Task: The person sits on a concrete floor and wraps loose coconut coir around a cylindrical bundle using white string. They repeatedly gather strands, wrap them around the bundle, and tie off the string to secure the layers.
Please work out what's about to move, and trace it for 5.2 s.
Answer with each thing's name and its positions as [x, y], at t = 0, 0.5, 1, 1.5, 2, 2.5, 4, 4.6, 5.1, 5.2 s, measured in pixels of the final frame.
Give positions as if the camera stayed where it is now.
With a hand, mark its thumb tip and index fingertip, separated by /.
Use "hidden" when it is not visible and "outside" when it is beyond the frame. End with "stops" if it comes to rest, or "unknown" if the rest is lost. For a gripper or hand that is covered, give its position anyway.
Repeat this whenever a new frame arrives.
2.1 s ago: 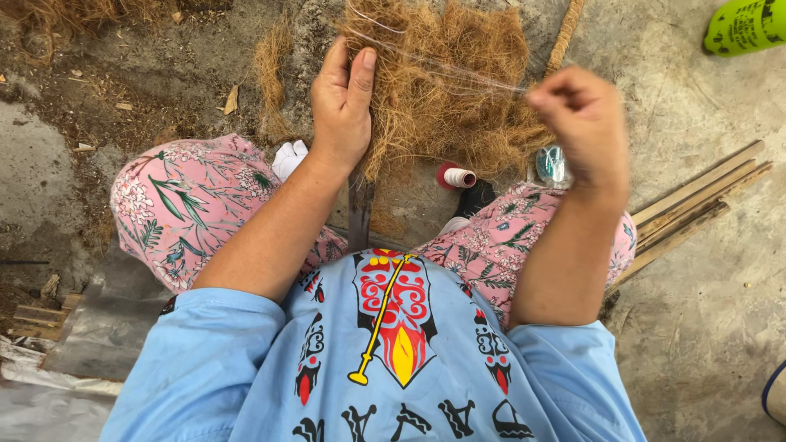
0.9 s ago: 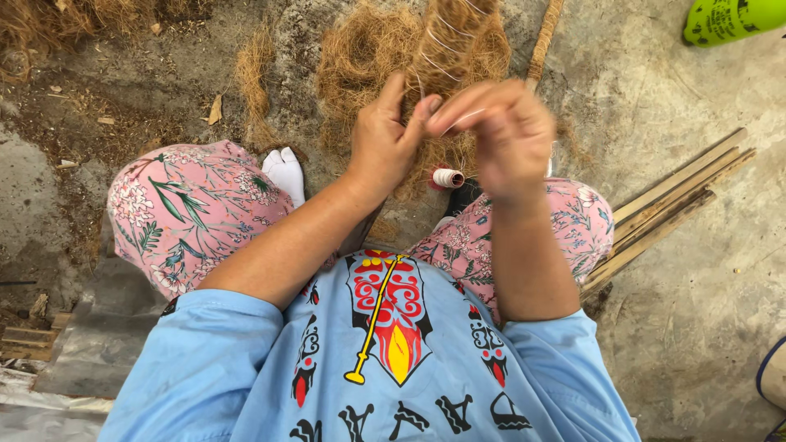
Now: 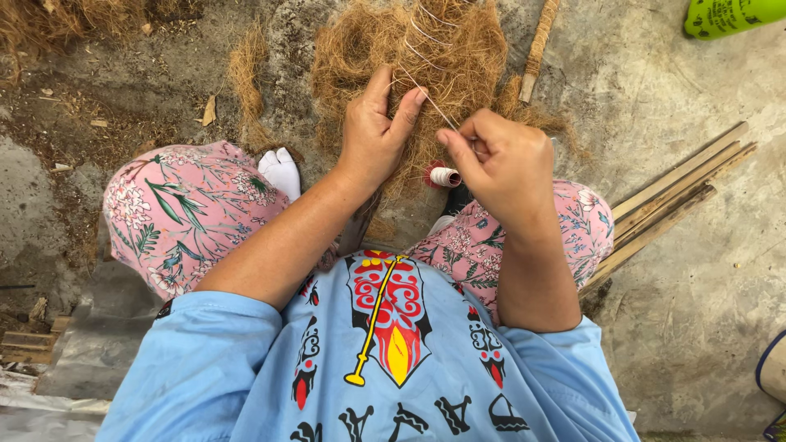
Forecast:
coir-wrapped cylindrical bundle: [424, 68] [430, 79] [430, 77] [426, 76] [423, 74] [428, 78] [447, 80] [454, 75] stops
white string: [438, 110] [428, 93] [437, 75] [429, 80] [426, 103] [431, 78] [462, 68] [484, 76] [468, 72] [475, 60]
left hand: [421, 91]/[406, 95] [438, 143]/[441, 90] [401, 124]/[445, 103] [430, 130]/[425, 98] [425, 124]/[418, 99] [423, 152]/[426, 118] [419, 144]/[414, 108] [435, 152]/[418, 108] [446, 153]/[418, 106] [440, 154]/[417, 114]
right hand: [442, 132]/[463, 144] [447, 101]/[455, 86] [428, 109]/[443, 103] [421, 97]/[451, 87] [431, 118]/[459, 128] [440, 104]/[449, 90] [457, 122]/[475, 95] [465, 107]/[505, 87] [442, 80]/[446, 73] [445, 68]/[450, 66]

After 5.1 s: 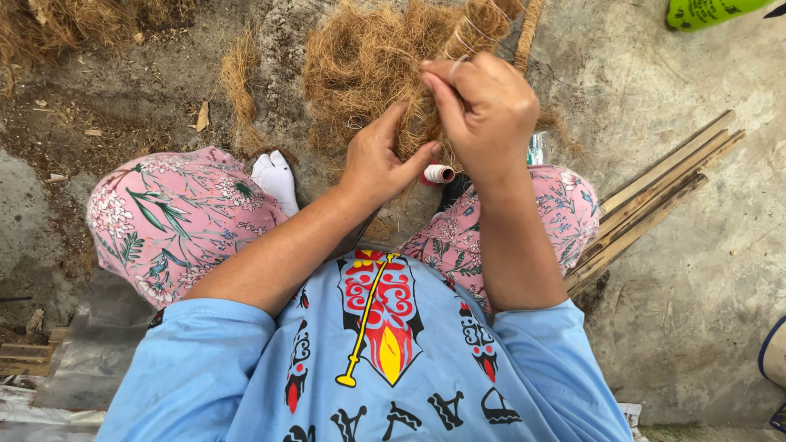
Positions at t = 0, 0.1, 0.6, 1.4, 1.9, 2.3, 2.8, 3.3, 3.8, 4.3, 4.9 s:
coir-wrapped cylindrical bundle: [445, 71] [444, 71] [449, 76] [430, 67] [440, 70] [437, 76] [432, 80] [438, 81] [439, 80] [437, 80] [428, 82]
white string: [454, 64] [461, 52] [464, 58] [440, 52] [442, 70] [437, 73] [436, 74] [442, 76] [441, 75] [440, 74] [431, 82]
left hand: [437, 148]/[408, 103] [432, 149]/[408, 112] [405, 119]/[423, 102] [401, 90]/[384, 90] [399, 106]/[364, 44] [442, 131]/[436, 84] [422, 143]/[440, 114] [395, 96]/[420, 109] [405, 102]/[410, 81] [410, 112]/[404, 122] [398, 100]/[388, 92]
right hand: [429, 74]/[433, 65] [431, 62]/[436, 59] [457, 71]/[496, 85] [430, 89]/[439, 41] [422, 97]/[441, 33] [423, 99]/[439, 41] [429, 106]/[440, 47] [427, 111]/[443, 41] [429, 109]/[446, 42] [430, 101]/[446, 40] [410, 118]/[454, 111]

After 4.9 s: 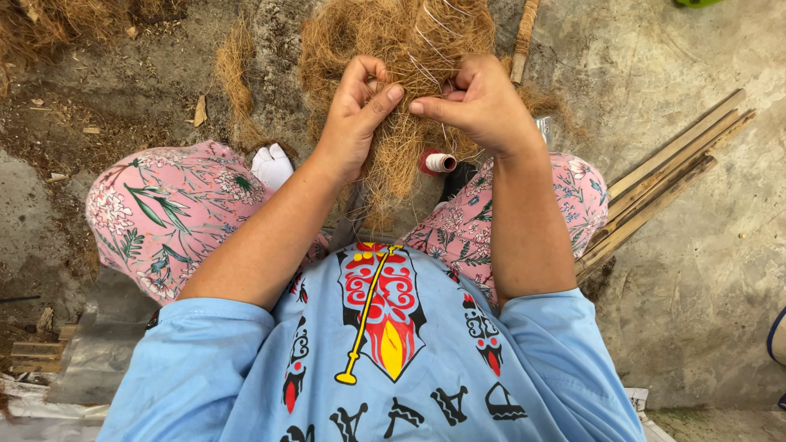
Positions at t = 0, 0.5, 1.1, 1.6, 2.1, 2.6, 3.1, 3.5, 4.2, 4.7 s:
left hand: [397, 88]/[387, 80] [409, 139]/[434, 157] [388, 86]/[397, 87] [385, 118]/[372, 108] [372, 103]/[367, 97] [400, 152]/[379, 128] [396, 119]/[387, 79] [366, 89]/[381, 78] [390, 79]/[396, 65] [352, 75]/[361, 92]
right hand: [410, 106]/[454, 98] [422, 106]/[445, 94] [425, 105]/[467, 100] [425, 98]/[471, 99] [425, 96]/[469, 98] [427, 90]/[471, 93] [422, 93]/[458, 94] [408, 115]/[445, 94] [410, 115]/[453, 100] [414, 107]/[448, 85]

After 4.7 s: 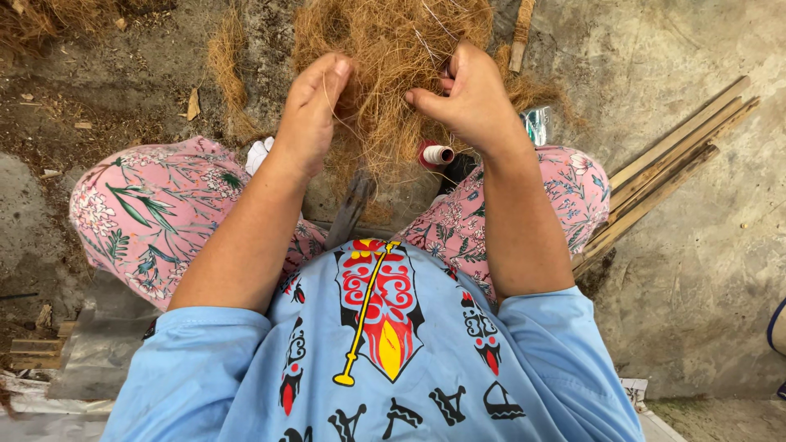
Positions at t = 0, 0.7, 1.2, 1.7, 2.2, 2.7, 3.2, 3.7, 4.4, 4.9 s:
coir-wrapped cylindrical bundle: [415, 61] [410, 59] [414, 57] [412, 62] [397, 59] [394, 56] [389, 54] [382, 52] [425, 70] [400, 54]
white string: [430, 52] [421, 46] [421, 44] [418, 48] [404, 50] [397, 51] [401, 58] [388, 69] [454, 33] [401, 76]
left hand: [346, 66]/[355, 84] [404, 137]/[398, 124] [405, 150]/[409, 110] [418, 229]/[411, 174] [392, 97]/[397, 57] [394, 77]/[399, 74] [404, 90]/[399, 72] [396, 94]/[389, 73] [437, 118]/[407, 82] [411, 95]/[403, 66]
right hand: [410, 98]/[445, 75] [414, 89]/[446, 76] [411, 110]/[445, 82] [396, 107]/[443, 80] [397, 104]/[423, 83] [394, 109]/[420, 80] [408, 68]/[433, 48] [399, 84]/[415, 98] [410, 51]/[408, 60] [420, 110]/[437, 123]

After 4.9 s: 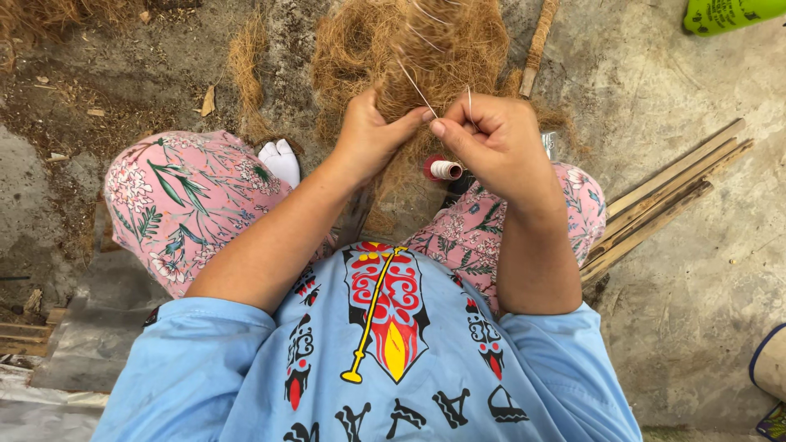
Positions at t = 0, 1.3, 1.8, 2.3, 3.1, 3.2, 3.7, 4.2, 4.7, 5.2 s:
coir-wrapped cylindrical bundle: [420, 71] [435, 82] [433, 85] [437, 86] [417, 79] [414, 79] [406, 80] [431, 88] [425, 76] [413, 84]
white string: [421, 93] [448, 82] [447, 82] [451, 81] [429, 85] [431, 95] [411, 99] [434, 84] [425, 100] [419, 105]
left hand: [428, 112]/[422, 83] [394, 123]/[396, 85] [392, 96]/[388, 92] [406, 117]/[398, 91] [431, 123]/[417, 79] [430, 119]/[413, 78] [423, 116]/[403, 70] [428, 161]/[437, 120] [413, 125]/[406, 90] [405, 113]/[414, 89]
right hand: [437, 127]/[452, 140] [434, 107]/[477, 113] [438, 120]/[448, 113] [438, 118]/[442, 109] [435, 118]/[462, 77] [436, 125]/[461, 105] [413, 117]/[439, 132] [421, 142]/[447, 148] [418, 116]/[432, 126] [434, 119]/[448, 129]

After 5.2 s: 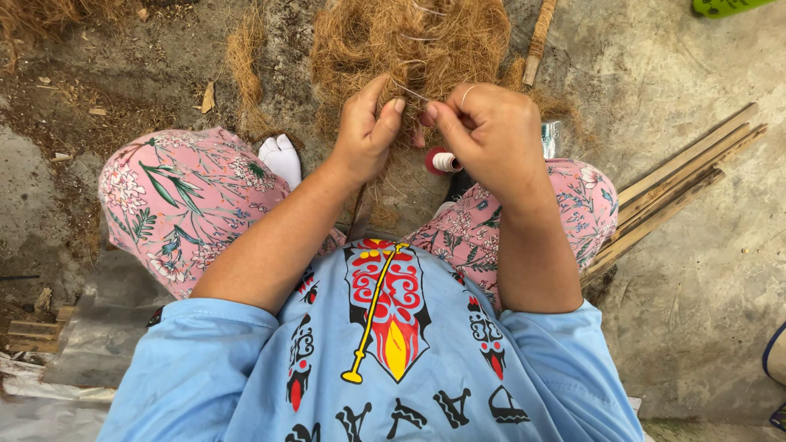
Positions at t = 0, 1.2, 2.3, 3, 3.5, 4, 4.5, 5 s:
coir-wrapped cylindrical bundle: [411, 74] [424, 70] [426, 62] [402, 67] [428, 77] [437, 63] [424, 66] [458, 73]
white string: [418, 95] [425, 78] [447, 46] [411, 81] [424, 87] [450, 60] [425, 76] [461, 73]
left hand: [404, 103]/[413, 80] [409, 121]/[409, 85] [387, 93]/[426, 95] [379, 78]/[410, 83] [386, 89]/[433, 130] [417, 114]/[424, 89] [406, 95]/[420, 94] [414, 101]/[446, 106]
right hand: [433, 109]/[448, 118] [440, 126]/[453, 112] [425, 92]/[431, 64] [425, 94]/[433, 112] [436, 139]/[414, 79] [416, 80]/[462, 71] [439, 92]/[455, 111] [428, 116]/[444, 63]

